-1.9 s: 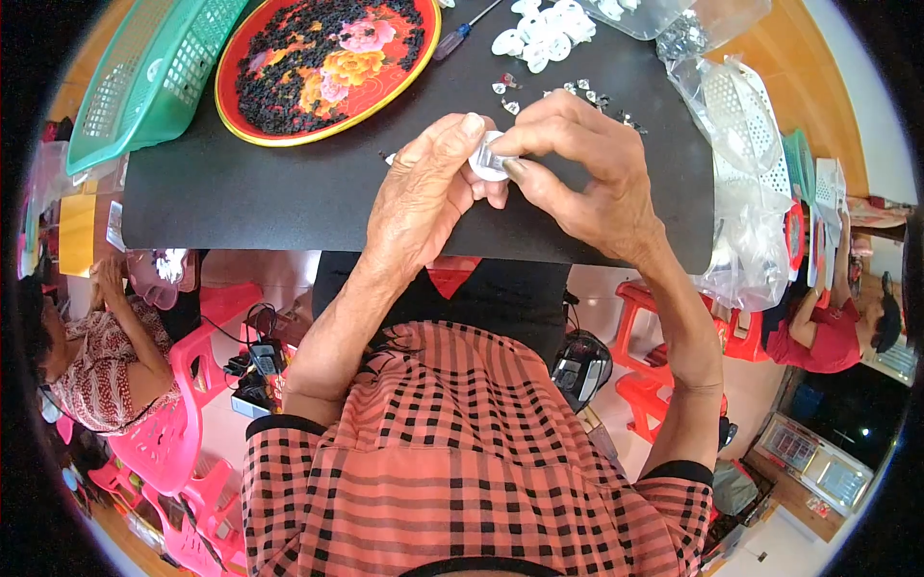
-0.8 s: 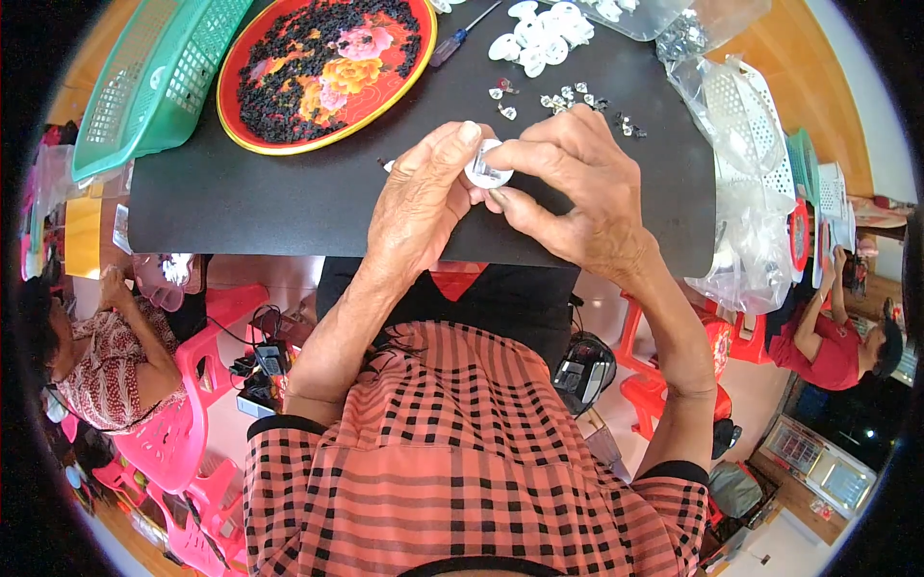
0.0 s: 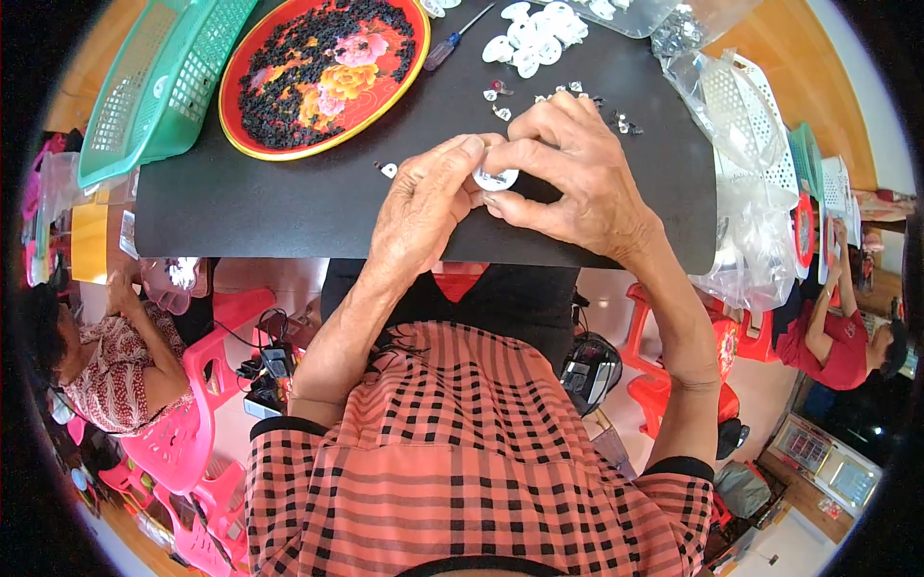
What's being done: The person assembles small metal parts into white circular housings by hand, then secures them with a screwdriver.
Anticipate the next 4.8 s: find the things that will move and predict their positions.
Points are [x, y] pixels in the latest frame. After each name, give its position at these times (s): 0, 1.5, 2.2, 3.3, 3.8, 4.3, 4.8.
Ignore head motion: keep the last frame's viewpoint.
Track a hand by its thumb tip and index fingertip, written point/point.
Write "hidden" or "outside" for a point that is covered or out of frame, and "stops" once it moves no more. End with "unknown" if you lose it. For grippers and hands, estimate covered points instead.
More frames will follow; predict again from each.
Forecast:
white circular housing: [495, 170] [495, 217] [462, 251] [396, 182] [411, 192] [418, 197] [418, 196]
left hand: [468, 140]/[507, 144] [462, 200]/[495, 187] [434, 224]/[478, 220] [363, 174]/[411, 157] [384, 182]/[422, 175] [400, 193]/[429, 182] [403, 190]/[433, 182]
right hand: [510, 188]/[506, 166] [506, 238]/[498, 213] [478, 278]/[455, 256] [403, 88]/[397, 76] [371, 62]/[361, 55] [377, 65]/[370, 59] [378, 73]/[360, 65]

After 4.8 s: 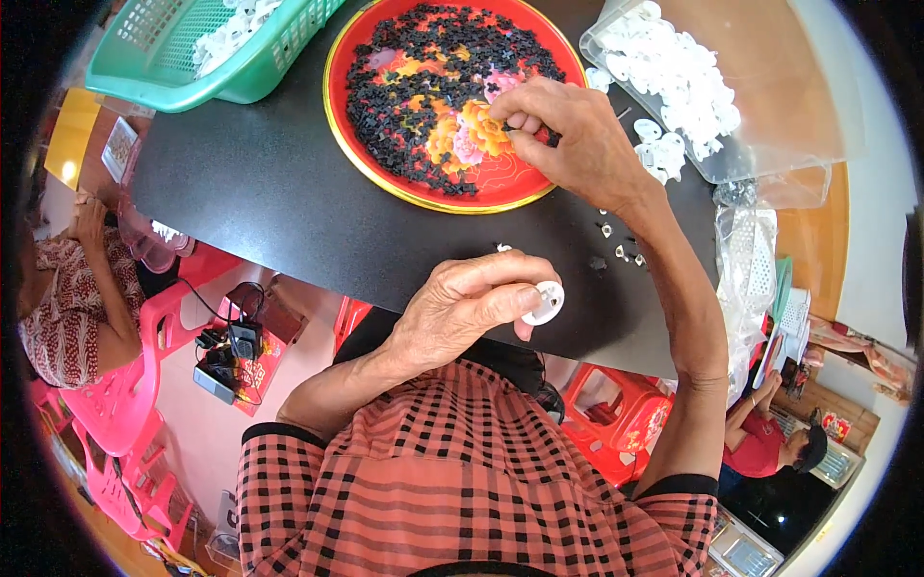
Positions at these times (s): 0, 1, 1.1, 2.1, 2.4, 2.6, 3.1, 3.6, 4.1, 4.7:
small black insert piece: hidden hidden hidden hidden hidden hidden hidden hidden [515, 145] [505, 125]
right hand: [521, 132]/[508, 114] [526, 134]/[532, 128] [529, 133]/[534, 128] [519, 140]/[517, 129] [517, 138]/[512, 124] [523, 142]/[525, 133] [523, 142]/[518, 136] [544, 122]/[533, 110] [539, 141]/[533, 133] [514, 138]/[500, 126]

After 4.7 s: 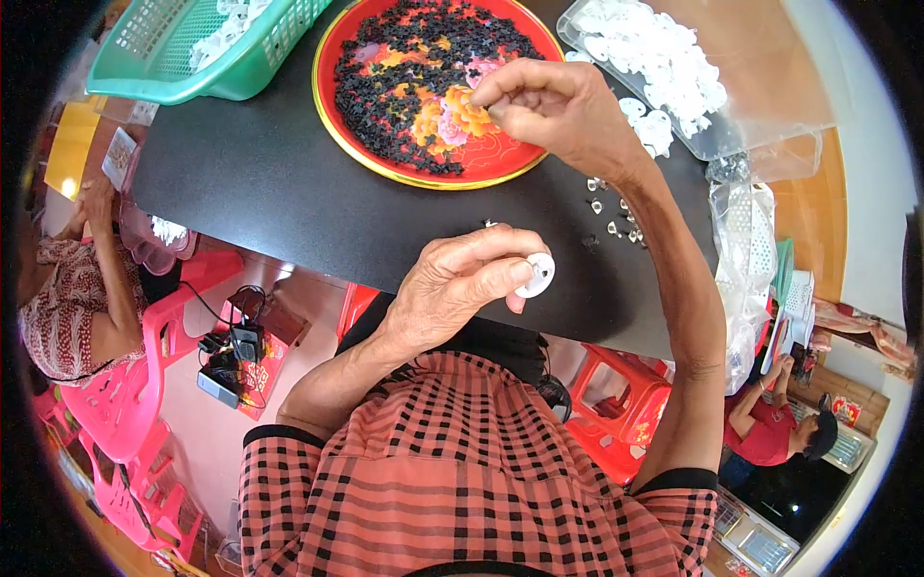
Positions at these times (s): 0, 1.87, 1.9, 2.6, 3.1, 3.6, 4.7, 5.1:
white circular housing: [534, 274] [515, 180] [515, 181] [543, 189] [543, 202] [539, 202] [524, 208] [527, 207]
small black insert piece: [487, 107] [530, 149] [529, 149] [563, 179] [539, 184] [536, 189] hidden hidden
left hand: [528, 269]/[544, 261] [484, 154]/[526, 148] [482, 154]/[525, 148] [508, 154]/[550, 169] [512, 159]/[550, 197] [509, 176]/[554, 198] [492, 178]/[531, 207] [497, 180]/[535, 205]
right hand: [496, 118]/[482, 108] [538, 161]/[524, 139] [536, 160]/[522, 138] [581, 185]/[566, 175] [555, 192]/[554, 179] [555, 192]/[556, 182] [533, 206]/[535, 188] [528, 222]/[535, 190]

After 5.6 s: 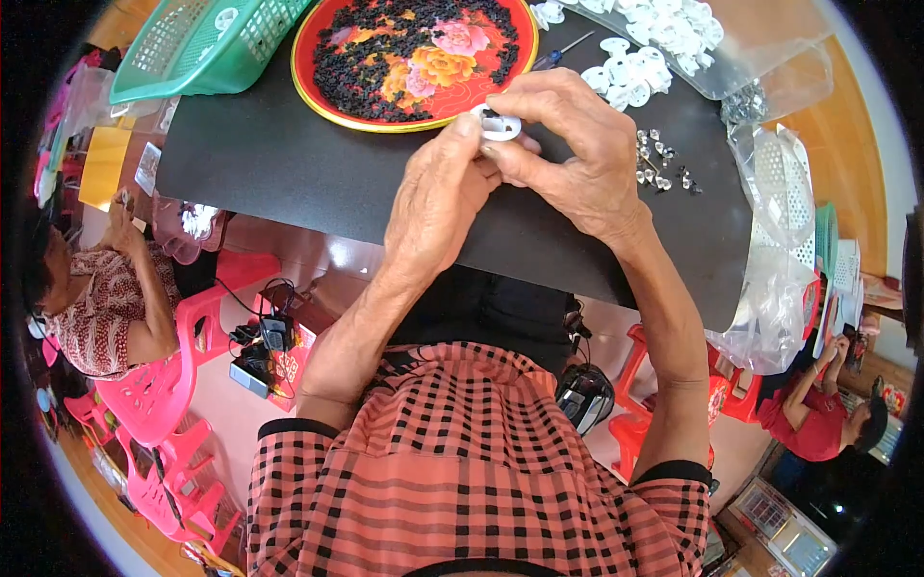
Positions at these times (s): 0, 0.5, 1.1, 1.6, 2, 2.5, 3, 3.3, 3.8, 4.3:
white circular housing: [498, 125] [489, 129] [488, 134] [490, 138] [494, 138] [494, 135] [503, 148] [504, 145] [520, 159] [482, 122]
small black insert piece: [489, 113] [480, 115] [480, 123] [486, 127] [491, 130] [496, 134] [502, 137] [504, 136] [521, 149] [481, 109]
left hand: [452, 107]/[511, 122] [448, 112]/[503, 118] [445, 117]/[497, 121] [449, 119]/[501, 116] [460, 119]/[504, 112] [457, 115]/[499, 102] [463, 120]/[516, 119] [468, 123]/[523, 123] [487, 132]/[537, 136] [444, 89]/[496, 98]
right hand: [501, 142]/[497, 99] [493, 143]/[494, 110] [493, 154]/[492, 117] [503, 149]/[494, 113] [503, 154]/[504, 129] [506, 146]/[503, 119] [530, 132]/[527, 116] [546, 126]/[541, 117] [557, 116]/[549, 115] [605, 90]/[580, 96]

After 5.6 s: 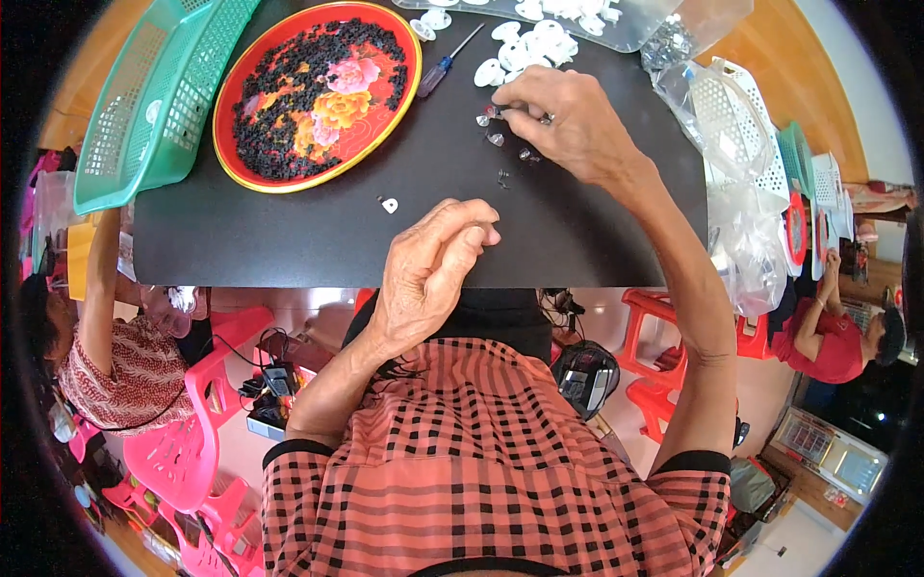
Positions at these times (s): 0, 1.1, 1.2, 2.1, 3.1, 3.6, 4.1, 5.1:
white circular housing: [489, 74] [498, 83] [497, 81] [476, 166] [491, 207] [487, 202] [482, 197] [504, 222]
left hand: [477, 231]/[489, 218] [476, 227]/[492, 214] [472, 226]/[488, 213] [440, 164]/[466, 150] [459, 201]/[487, 183] [451, 196]/[484, 178] [445, 185]/[481, 174] [472, 214]/[505, 198]
right hand: [518, 112]/[506, 100] [498, 77]/[487, 64] [502, 76]/[493, 62] [487, 150]/[481, 138] [493, 108]/[483, 97] [485, 116]/[478, 107] [489, 133]/[487, 122] [463, 137]/[453, 129]

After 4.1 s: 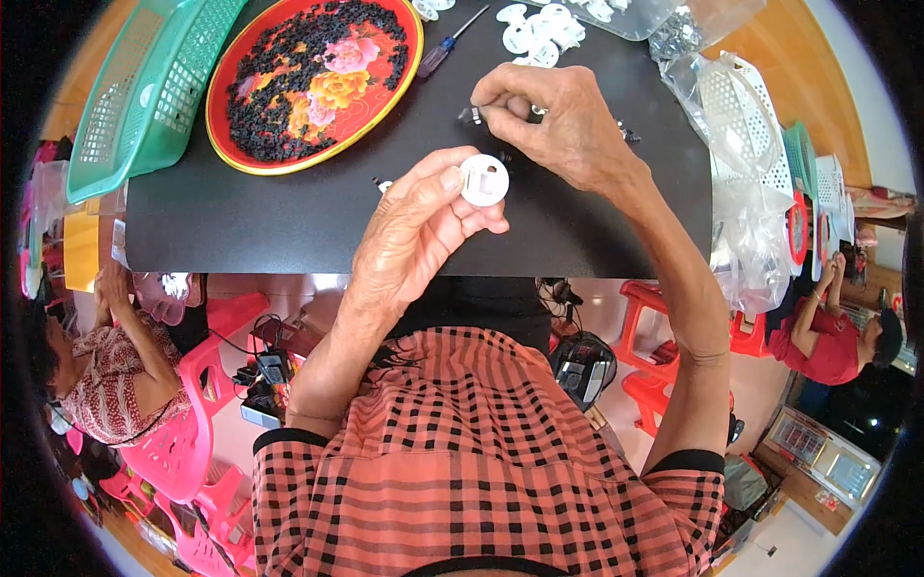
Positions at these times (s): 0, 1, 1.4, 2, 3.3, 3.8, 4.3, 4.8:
white circular housing: [484, 180] [506, 207] [506, 205] [489, 183] [473, 162] [471, 175] stops
small metal clip: hidden [449, 128] [447, 128] [466, 120] [478, 163] [474, 167] [470, 171] hidden
left hand: [445, 167]/[483, 157] [473, 198]/[507, 182] [472, 195]/[508, 181] [455, 180]/[487, 160] [427, 151]/[470, 139] [427, 149]/[474, 154] [429, 153]/[469, 145] [434, 155]/[471, 145]
right hand: [492, 115]/[490, 104] [464, 120]/[454, 110] [461, 126]/[451, 117] [480, 122]/[476, 113] [494, 180]/[487, 155] [483, 187]/[474, 166] [485, 173]/[478, 150] [488, 191]/[486, 166]

